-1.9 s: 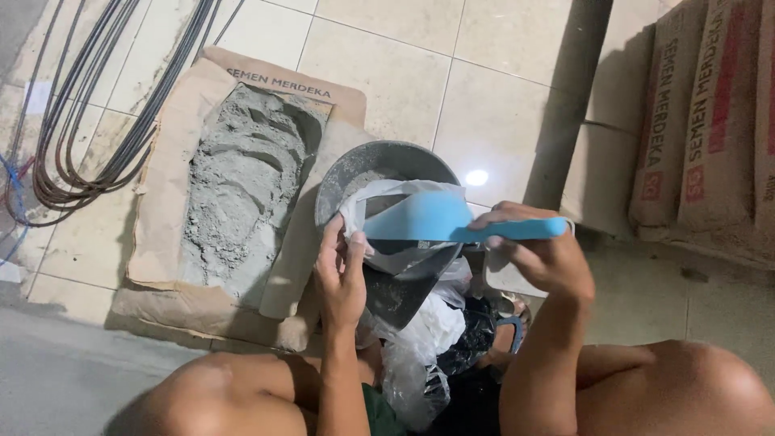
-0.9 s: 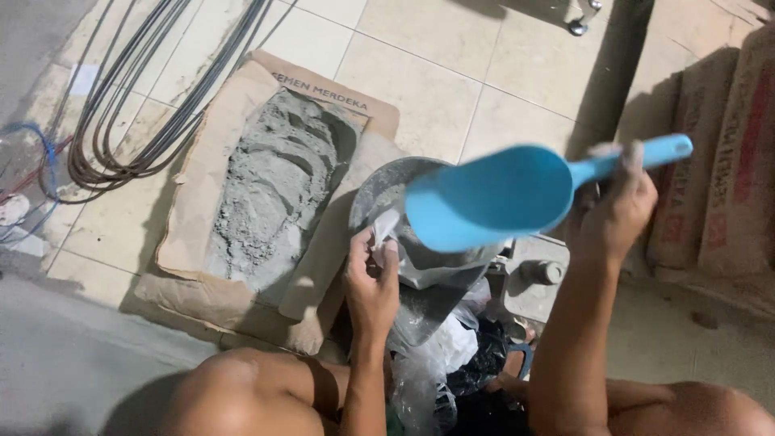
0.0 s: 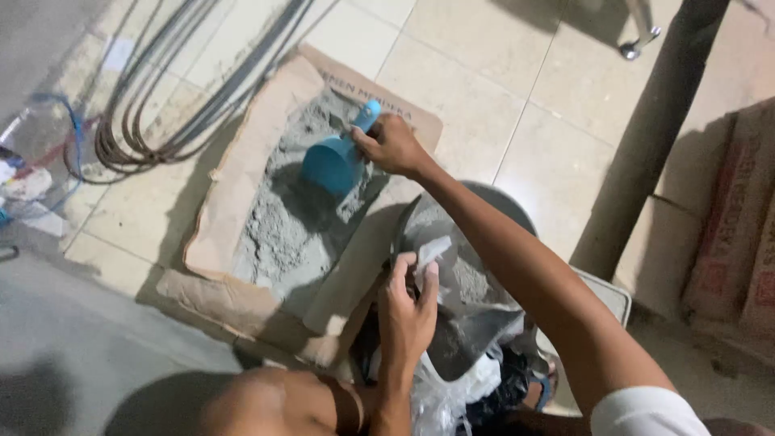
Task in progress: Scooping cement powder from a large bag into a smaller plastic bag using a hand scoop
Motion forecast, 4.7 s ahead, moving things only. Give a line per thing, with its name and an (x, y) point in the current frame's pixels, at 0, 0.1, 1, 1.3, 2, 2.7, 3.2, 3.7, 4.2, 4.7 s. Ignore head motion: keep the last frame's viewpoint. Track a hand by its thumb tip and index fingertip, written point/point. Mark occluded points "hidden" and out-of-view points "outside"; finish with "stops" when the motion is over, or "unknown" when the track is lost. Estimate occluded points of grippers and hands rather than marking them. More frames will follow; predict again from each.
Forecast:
blue plastic hand scoop: (337, 159) (334, 165) (326, 190) (361, 156) (392, 137) (480, 175) (499, 185) (521, 210) (529, 216) (535, 218)
small translucent white plastic bag: (463, 276) (462, 278) (466, 283) (472, 277) (466, 282) (477, 281) (477, 279) (475, 273) (479, 281) (505, 289)
left hand: (434, 271)/(423, 264) (434, 271)/(426, 266) (432, 268)/(429, 268) (437, 272)/(430, 271) (431, 277)/(424, 272) (438, 277)/(435, 260) (469, 271)/(410, 227) (423, 237)/(418, 236) (431, 245)/(418, 231) (543, 311)/(512, 313)
right hand: (352, 134)/(361, 147) (362, 124)/(362, 135) (358, 148)/(353, 164) (416, 123)/(409, 141) (485, 153)/(464, 155) (564, 233)/(538, 215) (603, 235)/(572, 217) (625, 262)/(594, 246) (641, 274)/(606, 252) (613, 306)/(586, 287)

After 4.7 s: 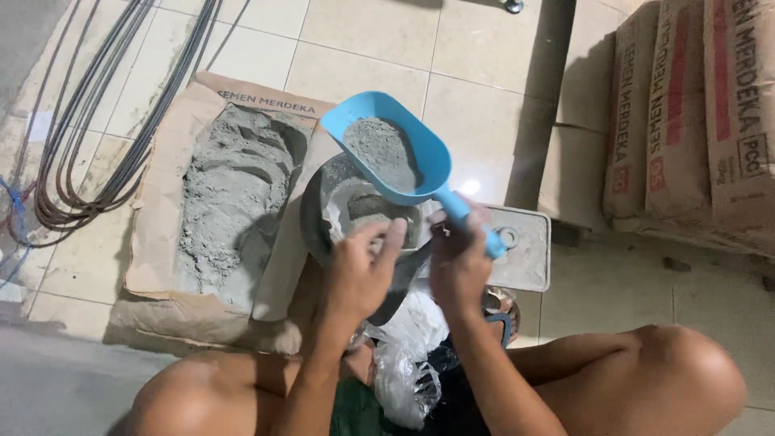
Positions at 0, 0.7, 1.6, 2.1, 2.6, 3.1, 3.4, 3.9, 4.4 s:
blue plastic hand scoop: (396, 155) (302, 177) (299, 217) (323, 209) (334, 223) (333, 212) (322, 205) (324, 218) (329, 227)
small translucent white plastic bag: (373, 216) (373, 216) (384, 220) (394, 229) (408, 229) (401, 225) (403, 219) (398, 224) (396, 227)
left hand: (407, 226)/(403, 244) (288, 254)/(302, 259) (247, 284)/(250, 309) (266, 260)/(245, 296) (276, 271)/(271, 299) (288, 266)/(285, 285) (272, 269)/(273, 292) (274, 275)/(272, 299) (289, 275)/(276, 295)
right hand: (479, 210)/(459, 203) (401, 209)/(440, 155) (400, 201)/(408, 198) (358, 287)/(346, 260) (408, 188)/(380, 168) (458, 192)/(470, 183) (358, 249)/(393, 192) (399, 261)/(401, 259) (436, 210)/(439, 208)

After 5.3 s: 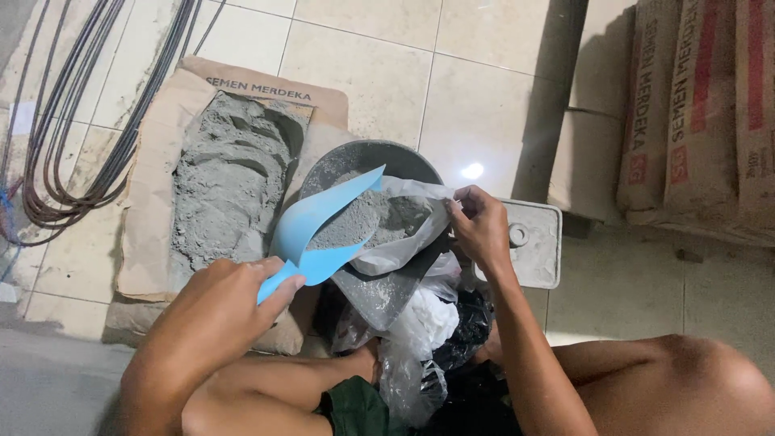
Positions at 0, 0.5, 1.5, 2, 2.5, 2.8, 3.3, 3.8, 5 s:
blue plastic hand scoop: (325, 230) (324, 231) (371, 224) (395, 236) (385, 172) (426, 117) (458, 102) (483, 89) (485, 111)
left hand: (292, 282)/(274, 298) (298, 287)/(277, 291) (351, 292)/(331, 288) (352, 317)/(347, 300) (367, 271)/(336, 254) (381, 263)/(356, 244) (355, 224)/(360, 248) (363, 219)/(374, 215) (365, 241)/(380, 262)
right hand: (447, 206)/(450, 204) (449, 202)/(451, 204) (379, 316)/(403, 336) (374, 288)/(352, 311) (416, 238)/(411, 243) (430, 199)/(445, 178) (446, 197)/(459, 176) (445, 184)/(462, 171) (456, 187)/(473, 174)

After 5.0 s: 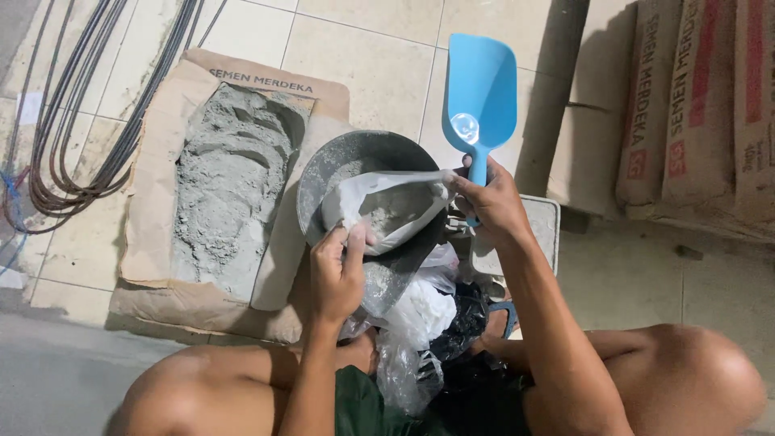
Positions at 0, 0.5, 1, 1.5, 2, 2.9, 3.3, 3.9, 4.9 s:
blue plastic hand scoop: (481, 103) (495, 77) (484, 82) (431, 196) (438, 213) (414, 190) (406, 191) (412, 203) (405, 201)
small translucent white plastic bag: (387, 210) (392, 206) (384, 211) (349, 217) (320, 189) (290, 211) (320, 208) (336, 208) (334, 225)
left hand: (360, 229)/(374, 251) (360, 217)/(378, 240) (341, 222)/(348, 209) (331, 216)/(343, 196) (341, 208)/(360, 210) (345, 210)/(361, 215) (340, 213)/(359, 216) (332, 209)/(361, 216) (325, 208)/(357, 208)
right hand: (451, 179)/(468, 166) (453, 169)/(474, 156) (469, 173)/(485, 163) (510, 227)/(493, 226) (529, 235)/(518, 228) (451, 206)/(442, 198) (441, 224)/(427, 213) (449, 214)/(439, 207) (445, 240)/(424, 225)

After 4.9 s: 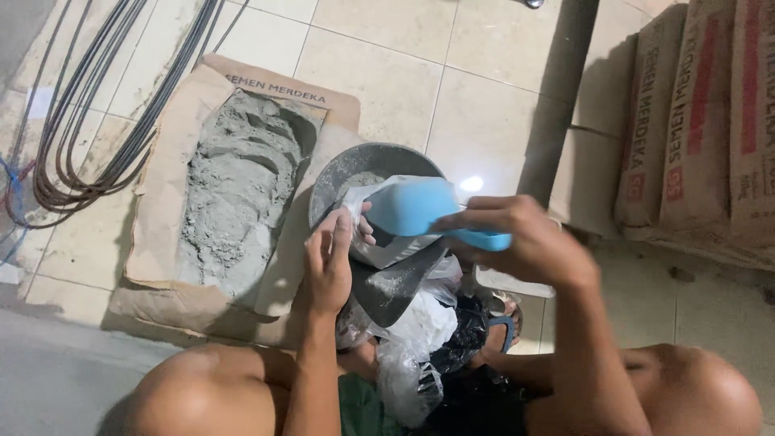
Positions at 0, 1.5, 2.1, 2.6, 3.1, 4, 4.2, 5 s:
blue plastic hand scoop: (420, 210) (431, 205) (392, 209) (418, 205) (414, 203) (439, 197) (451, 181) (285, 126)
left hand: (342, 214)/(372, 214) (338, 213)/(361, 208) (350, 214)/(348, 201) (348, 214)/(356, 206) (327, 214)/(362, 197) (340, 221)/(356, 217) (356, 229)/(352, 211) (363, 224)/(369, 234)
right hand: (458, 249)/(438, 233) (472, 236)/(458, 218) (405, 237)/(395, 224) (446, 189)/(440, 189) (459, 152)/(449, 169) (494, 235)/(488, 217) (542, 153)/(531, 152) (295, 112)/(307, 124)

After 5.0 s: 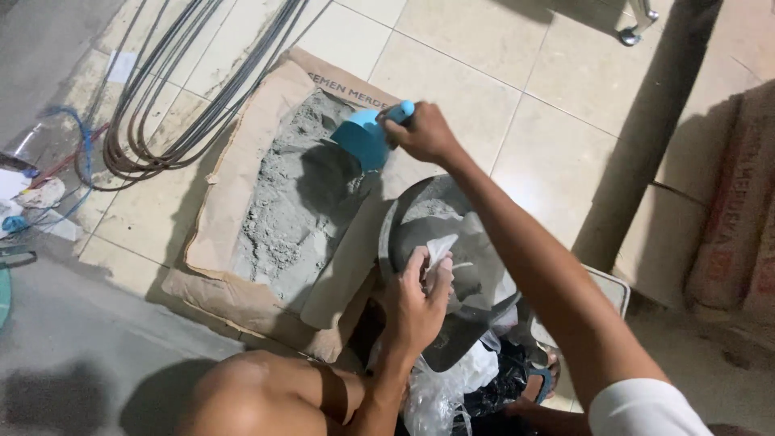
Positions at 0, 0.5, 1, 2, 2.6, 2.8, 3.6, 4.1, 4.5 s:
blue plastic hand scoop: (366, 137) (342, 163) (399, 115) (335, 170) (319, 185) (320, 179) (401, 141) (450, 177) (488, 119)
left hand: (445, 262)/(446, 271) (428, 255)/(431, 267) (421, 255)/(423, 261) (392, 250)/(403, 249) (392, 252)/(402, 251) (394, 252)/(401, 248) (413, 253)/(420, 252) (417, 247)/(425, 249) (437, 255)/(410, 251)
right hand: (380, 124)/(388, 137) (364, 128)/(364, 147) (499, 117)/(480, 131) (348, 143)/(358, 165) (336, 160)/(341, 183) (338, 160)/(349, 182) (486, 171)/(468, 163) (535, 249)/(511, 223) (578, 195)/(552, 172)

